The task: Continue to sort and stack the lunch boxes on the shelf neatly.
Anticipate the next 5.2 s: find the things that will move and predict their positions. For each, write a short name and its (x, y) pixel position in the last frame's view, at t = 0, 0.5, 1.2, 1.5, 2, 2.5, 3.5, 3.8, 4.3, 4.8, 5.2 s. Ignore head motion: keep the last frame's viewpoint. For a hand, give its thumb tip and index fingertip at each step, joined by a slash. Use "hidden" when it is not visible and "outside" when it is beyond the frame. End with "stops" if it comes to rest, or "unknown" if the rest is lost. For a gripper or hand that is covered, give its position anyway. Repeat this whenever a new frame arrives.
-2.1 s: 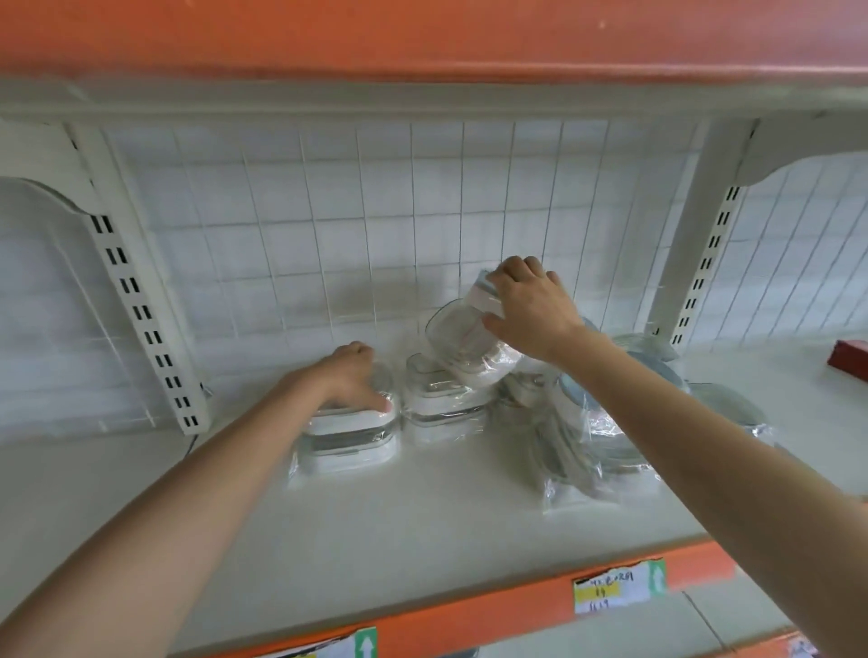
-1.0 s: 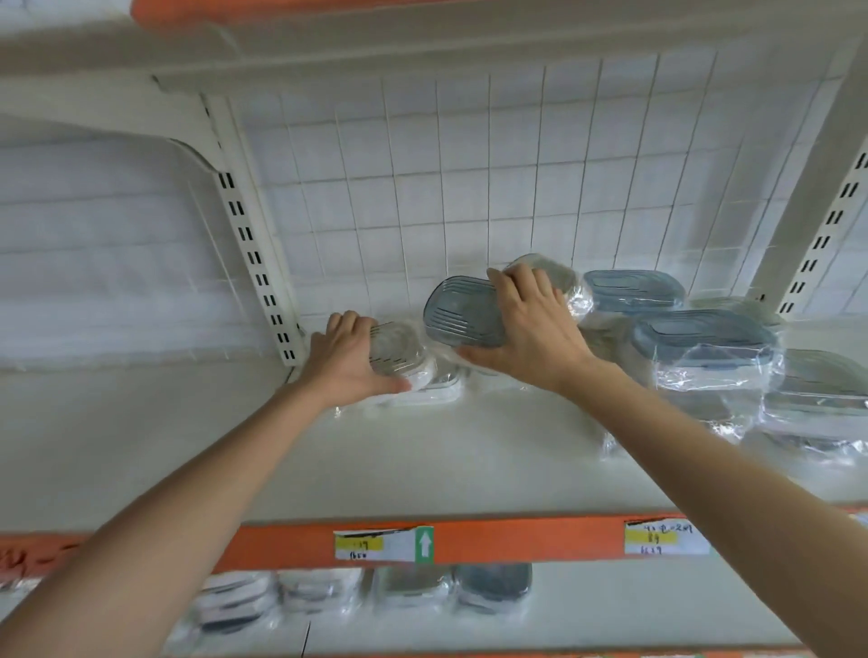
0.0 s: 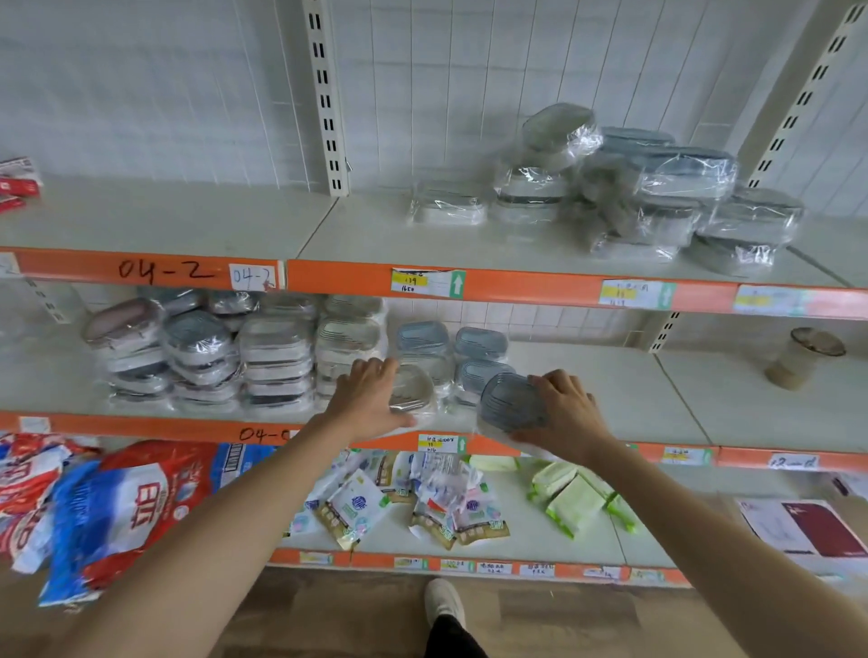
gray-lidded wrapped lunch box: (404, 389) (440, 341) (428, 328) stops
blue-lidded wrapped lunch box: (515, 406) (505, 349) (479, 332) stops
gray-lidded wrapped lunch box: (450, 206) (450, 206) (450, 206) (450, 206) (450, 206) (450, 206) (451, 203) (448, 202) (451, 192) (402, 194) (409, 361)
clear-lidded wrapped lunch box: (560, 136) (560, 136) (560, 136) (560, 136) (560, 136) (560, 136) (554, 126) (553, 128) (535, 122) (490, 190) (509, 355)
left hand: (418, 418)/(396, 363) (448, 356)/(435, 318) (429, 337)/(433, 313) (425, 355)/(429, 338) (417, 364)/(426, 365) (427, 255)/(432, 245) (466, 216)/(462, 178) (465, 221)/(455, 187) (471, 212)/(450, 171) (435, 228)/(386, 173) (430, 401)/(405, 321)
right hand: (505, 428)/(527, 372) (497, 365)/(514, 335) (483, 339)/(483, 323) (471, 355)/(475, 330) (470, 375)/(468, 348) (500, 280)/(501, 256) (528, 143)/(567, 102) (530, 147)/(567, 102) (520, 149)/(546, 96) (469, 231)/(516, 165) (497, 391)/(526, 306)

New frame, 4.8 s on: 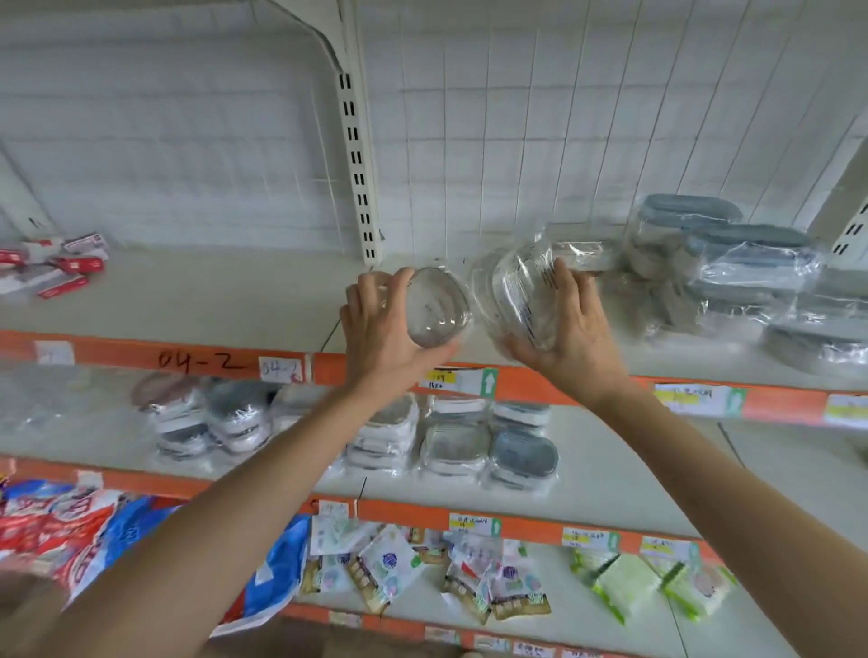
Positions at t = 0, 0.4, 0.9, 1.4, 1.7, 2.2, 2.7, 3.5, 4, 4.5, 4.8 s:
gray-lidded wrapped lunch box: (426, 308) (432, 481) (455, 480) (460, 430) (454, 440) stops
clear-lidded wrapped lunch box: (523, 298) (543, 487) (545, 491) (520, 441) (523, 447) stops
gray-lidded wrapped lunch box: (568, 284) (568, 284) (568, 284) (568, 284) (568, 284) (568, 284) (568, 284) (568, 284) (565, 274) (514, 280) (452, 293)
clear-lidded wrapped lunch box: (583, 250) (583, 250) (583, 250) (583, 250) (583, 250) (583, 250) (583, 250) (572, 249) (612, 167) (563, 192) (514, 247)
left hand: (463, 340)/(412, 274) (455, 531)/(430, 434) (463, 513)/(455, 456) (469, 446)/(464, 410) (458, 466)/(454, 422) (445, 483)/(436, 479) (487, 365)/(491, 365) (491, 234)/(486, 229) (566, 265)/(552, 254) (528, 292)/(499, 260) (467, 310)/(429, 269)
right hand: (500, 337)/(554, 263) (532, 526)/(565, 427) (544, 521)/(554, 458) (534, 458)/(523, 428) (533, 484)/(529, 441) (541, 500)/(535, 465) (584, 393)/(580, 355) (574, 268)/(563, 222) (606, 199)/(618, 141) (557, 223)/(572, 161) (507, 279)/(524, 227)

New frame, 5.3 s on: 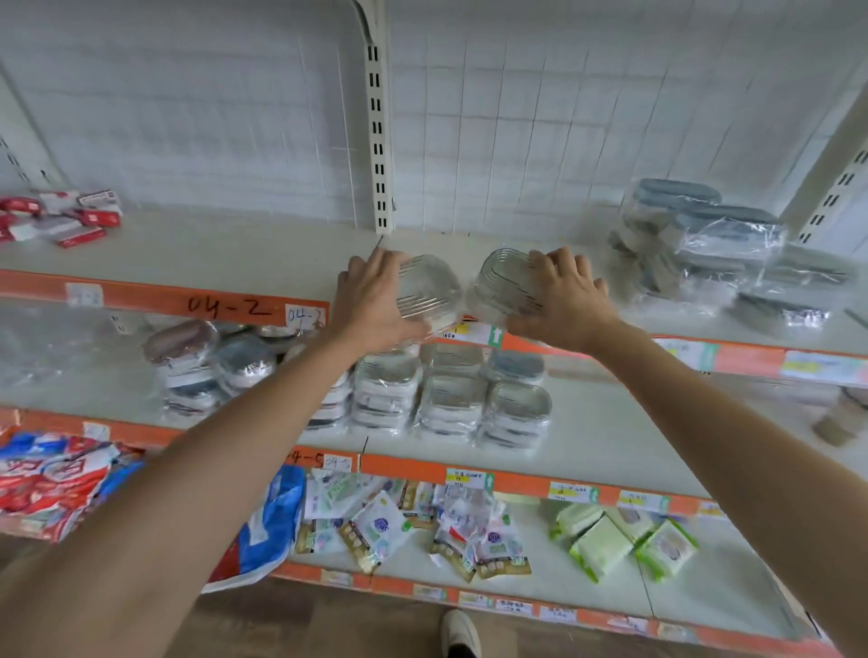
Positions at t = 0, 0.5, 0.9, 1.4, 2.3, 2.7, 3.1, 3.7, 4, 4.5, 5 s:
gray-lidded wrapped lunch box: (419, 293) (438, 422) (474, 375) (462, 344) (465, 354) stops
clear-lidded wrapped lunch box: (514, 286) (532, 441) (547, 398) (520, 352) (528, 362) stops
gray-lidded wrapped lunch box: (694, 278) (694, 278) (694, 278) (694, 278) (694, 278) (694, 278) (694, 278) (694, 278) (694, 260) (655, 240) (522, 331)
blue-lidded wrapped lunch box: (723, 233) (723, 233) (723, 233) (723, 233) (723, 233) (723, 233) (723, 233) (729, 225) (797, 200) (808, 221) (648, 315)
left hand: (428, 324)/(406, 259) (443, 450)/(432, 391) (478, 391)/(468, 352) (466, 353)/(465, 325) (491, 404)/(487, 406) (566, 379)/(561, 377) (679, 253)/(668, 253) (678, 238)/(641, 248) (745, 251)/(680, 244) (693, 246)/(625, 216) (557, 369)/(498, 294)
right hand: (502, 319)/(529, 254) (527, 472)/(537, 413) (541, 414)/(558, 383) (517, 363)/(528, 342) (548, 413)/(549, 394) (660, 400)/(663, 370) (767, 255)/(769, 229) (719, 235)/(739, 190) (769, 213)/(829, 169) (780, 234)/(843, 198) (632, 340)/(676, 304)

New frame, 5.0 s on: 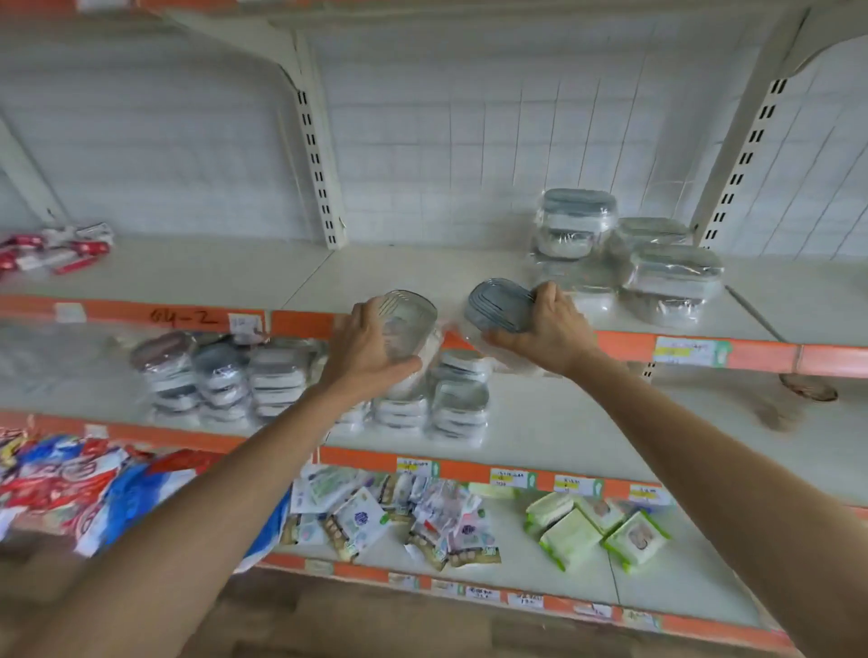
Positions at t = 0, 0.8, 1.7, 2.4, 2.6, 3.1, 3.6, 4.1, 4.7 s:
gray-lidded wrapped lunch box: (403, 330) (390, 414) (399, 378) hidden hidden hidden hidden hidden (408, 376)
blue-lidded wrapped lunch box: (505, 312) (472, 432) (457, 385) (471, 389) stops
gray-lidded wrapped lunch box: (576, 285) (576, 285) (576, 285) (576, 285) (576, 285) (576, 285) (573, 291) (521, 293) (521, 504)
clear-lidded wrapped lunch box: (674, 271) (674, 271) (674, 271) (674, 271) (674, 271) (664, 266) (652, 274) (612, 284) (634, 513)
left hand: (423, 360)/(380, 300) (379, 441)/(381, 402) (388, 400)/(392, 369) (434, 392)/(431, 393) (493, 368)/(486, 367) (594, 300)/(580, 254) (584, 321)/(570, 266) (536, 329)/(511, 265) (519, 535)/(513, 463)
right hand: (482, 333)/(533, 301) (458, 449)/(490, 409) (453, 405)/(460, 377) (533, 431)/(531, 388) (567, 388)/(575, 341) (662, 273)/(679, 227) (645, 281)/(667, 246) (601, 311)/(633, 257) (627, 536)/(631, 472)

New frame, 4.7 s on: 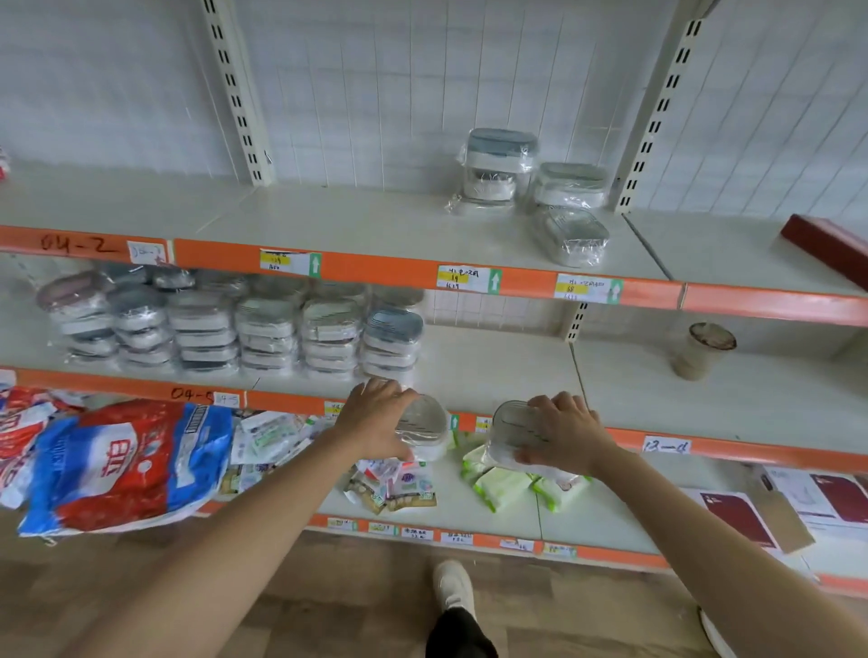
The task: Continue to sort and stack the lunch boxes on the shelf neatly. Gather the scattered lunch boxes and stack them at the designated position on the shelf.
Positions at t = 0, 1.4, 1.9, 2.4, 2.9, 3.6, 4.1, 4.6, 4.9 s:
gray-lidded wrapped lunch box: (418, 425) (454, 344) stops
clear-lidded wrapped lunch box: (523, 434) (505, 352) stops
blue-lidded wrapped lunch box: (500, 149) (500, 149) (500, 149) (500, 149) (502, 150) (502, 172) (449, 221) (435, 401) (455, 406)
clear-lidded wrapped lunch box: (572, 236) (572, 236) (572, 236) (574, 243) (563, 242) (563, 236) (544, 231) (536, 423) (527, 432)
left hand: (415, 453)/(417, 391) (443, 385)/(441, 376) (452, 303)/(447, 311) (496, 168)/(494, 169) (505, 170)/(511, 124) (518, 198)/(500, 148) (469, 247)/(429, 200) (446, 429)/(432, 371) (463, 427)/(450, 385)
right hand: (512, 452)/(526, 399) (495, 386)/(495, 377) (546, 318)/(543, 300) (546, 213)/(588, 211) (537, 243)/(567, 210) (539, 242)/(568, 216) (533, 271)/(561, 207) (532, 453)/(540, 384) (525, 452)/(527, 408)

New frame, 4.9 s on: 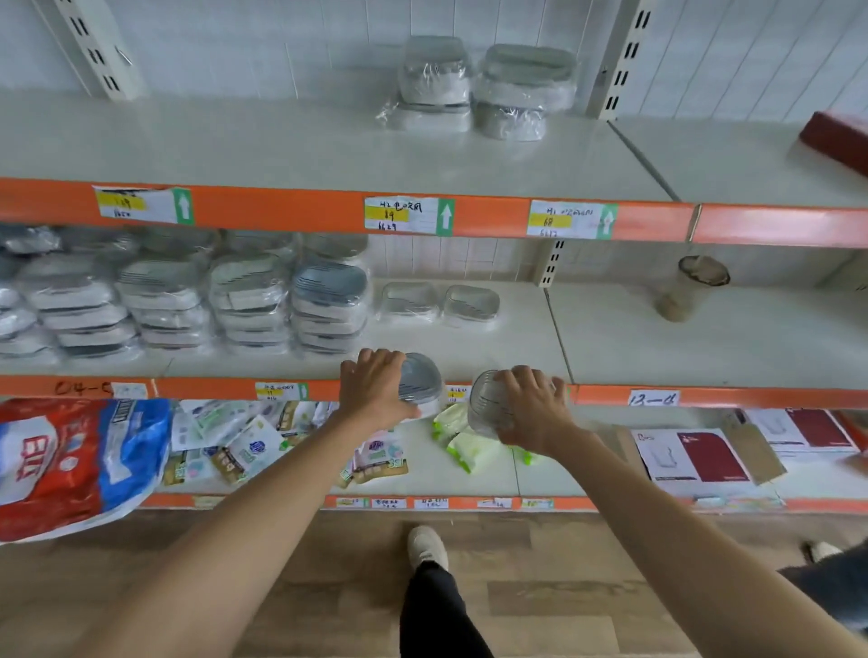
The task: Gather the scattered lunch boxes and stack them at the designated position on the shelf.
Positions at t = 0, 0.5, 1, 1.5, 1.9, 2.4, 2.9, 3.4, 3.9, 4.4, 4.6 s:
blue-lidded wrapped lunch box: (410, 381) (404, 346) stops
clear-lidded wrapped lunch box: (499, 404) (469, 349) (470, 341) stops
gray-lidded wrapped lunch box: (435, 72) (435, 72) (435, 72) (435, 72) (435, 72) (443, 67) (442, 64) (424, 82) (323, 214) (346, 390) (379, 375)
pale green-lidded wrapped lunch box: (526, 76) (526, 76) (526, 76) (526, 76) (526, 76) (522, 75) (519, 79) (518, 92) (473, 217) (498, 411) (495, 401)
left hand: (421, 407)/(403, 355) (412, 366)/(407, 328) (382, 363)/(386, 359) (339, 228)/(346, 236) (412, 125)/(403, 106) (483, 44)/(416, 25) (472, 75)/(412, 21) (448, 108)/(391, 38) (355, 265)/(274, 171) (351, 438)/(322, 348) (382, 411)/(362, 336)
right hand: (498, 429)/(499, 375) (463, 362)/(458, 331) (459, 376)/(453, 348) (486, 271)/(478, 235) (506, 137)/(509, 102) (502, 86)/(529, 30) (498, 97)/(536, 43) (495, 126)/(537, 55) (444, 271)/(489, 179) (484, 453)/(511, 357) (481, 433)/(501, 356)

